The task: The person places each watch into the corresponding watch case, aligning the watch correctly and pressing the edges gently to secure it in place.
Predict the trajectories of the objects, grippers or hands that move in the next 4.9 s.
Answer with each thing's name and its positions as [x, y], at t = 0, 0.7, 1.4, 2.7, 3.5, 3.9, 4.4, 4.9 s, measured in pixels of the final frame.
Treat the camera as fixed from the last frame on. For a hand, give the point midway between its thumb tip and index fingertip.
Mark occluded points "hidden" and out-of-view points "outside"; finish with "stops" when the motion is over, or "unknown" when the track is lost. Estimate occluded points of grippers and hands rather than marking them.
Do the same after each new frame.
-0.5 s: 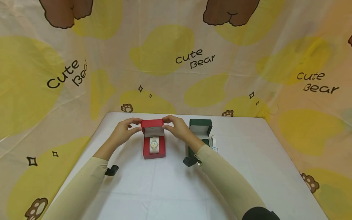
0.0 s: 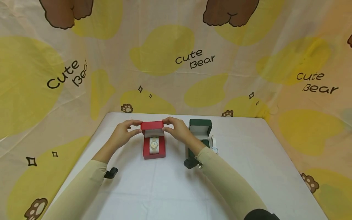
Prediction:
left hand: [139, 127] [139, 130] [139, 132] [139, 135] [141, 133] [140, 134] [141, 136] [141, 138]
right hand: [160, 125] [160, 128] [161, 131] [160, 131] [160, 131] [160, 134] stops

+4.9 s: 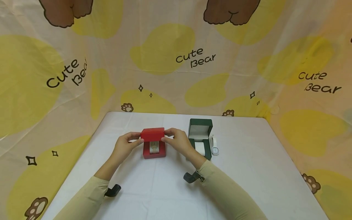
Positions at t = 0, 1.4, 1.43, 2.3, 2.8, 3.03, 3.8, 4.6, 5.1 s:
left hand: [141, 137] [141, 141] [141, 141] [141, 144] [140, 147] [140, 148] [140, 150] [140, 147] [143, 145]
right hand: [161, 136] [161, 140] [161, 140] [161, 144] [160, 147] [160, 147] [160, 149] [162, 150] [165, 151]

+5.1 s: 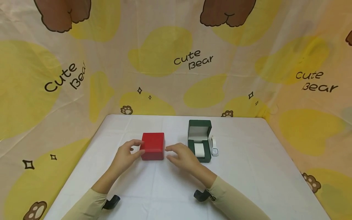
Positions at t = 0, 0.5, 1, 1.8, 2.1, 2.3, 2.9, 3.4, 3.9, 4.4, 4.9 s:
left hand: [142, 147] [149, 145] [159, 147] [169, 148] [174, 149] [177, 149] [188, 150] [194, 149] [195, 148] stops
right hand: [164, 153] [170, 154] [177, 153] [189, 152] [193, 151] [197, 151] [207, 148] [214, 145] [217, 145] [217, 146] [216, 148]

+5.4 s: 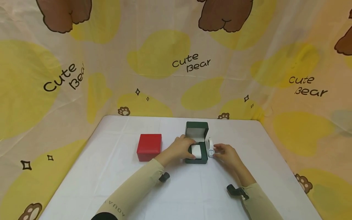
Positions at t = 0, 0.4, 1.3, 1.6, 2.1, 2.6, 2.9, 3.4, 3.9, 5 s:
white watch with squarish face: [211, 152] [211, 151] [210, 151] [207, 149] [196, 148] [185, 152] [174, 155] [163, 156] [166, 150] [174, 138]
white watch cushion: [196, 151] [196, 151] [196, 150] [197, 149] [195, 147] [188, 150] [183, 154] [180, 155] [180, 154] [176, 148]
left hand: [194, 151] [194, 151] [194, 150] [193, 150] [193, 148] [186, 151] [182, 154] [179, 155] [179, 153] [174, 148]
right hand: [212, 151] [212, 153] [212, 152] [211, 149] [208, 148] [201, 150] [193, 152] [187, 152] [186, 151] [183, 153]

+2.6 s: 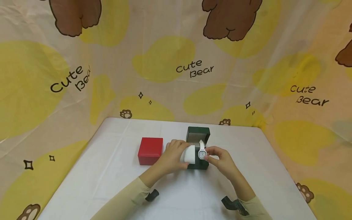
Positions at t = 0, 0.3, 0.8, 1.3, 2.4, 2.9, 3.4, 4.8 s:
white watch with squarish face: [202, 154] [195, 155] [189, 156] [187, 155] [183, 148] [183, 146] [182, 146] [185, 152]
white watch cushion: [190, 155] [185, 158] [183, 159] [182, 158] [179, 152] [178, 151] [178, 150] [181, 154]
left hand: [188, 155] [183, 158] [181, 159] [181, 157] [177, 152] [176, 151] [176, 151] [178, 155]
right hand: [202, 155] [195, 156] [189, 157] [188, 155] [185, 157] stops

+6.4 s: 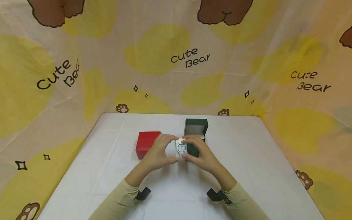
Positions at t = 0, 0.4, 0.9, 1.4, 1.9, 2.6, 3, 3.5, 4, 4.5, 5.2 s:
white watch with squarish face: [181, 148] [182, 149] [183, 149] [182, 147] [184, 147] [190, 143] [192, 143] [195, 142] [197, 143] stops
white watch cushion: [180, 150] [180, 150] [180, 150] [181, 149] [183, 149] [189, 145] [192, 145] [194, 144] stops
left hand: [177, 150] [177, 150] [177, 150] [177, 150] [180, 150] [186, 146] [188, 145] [190, 145] stops
right hand: [180, 150] [180, 151] [180, 150] [183, 149] [186, 149] [192, 145] [194, 144] [196, 144] stops

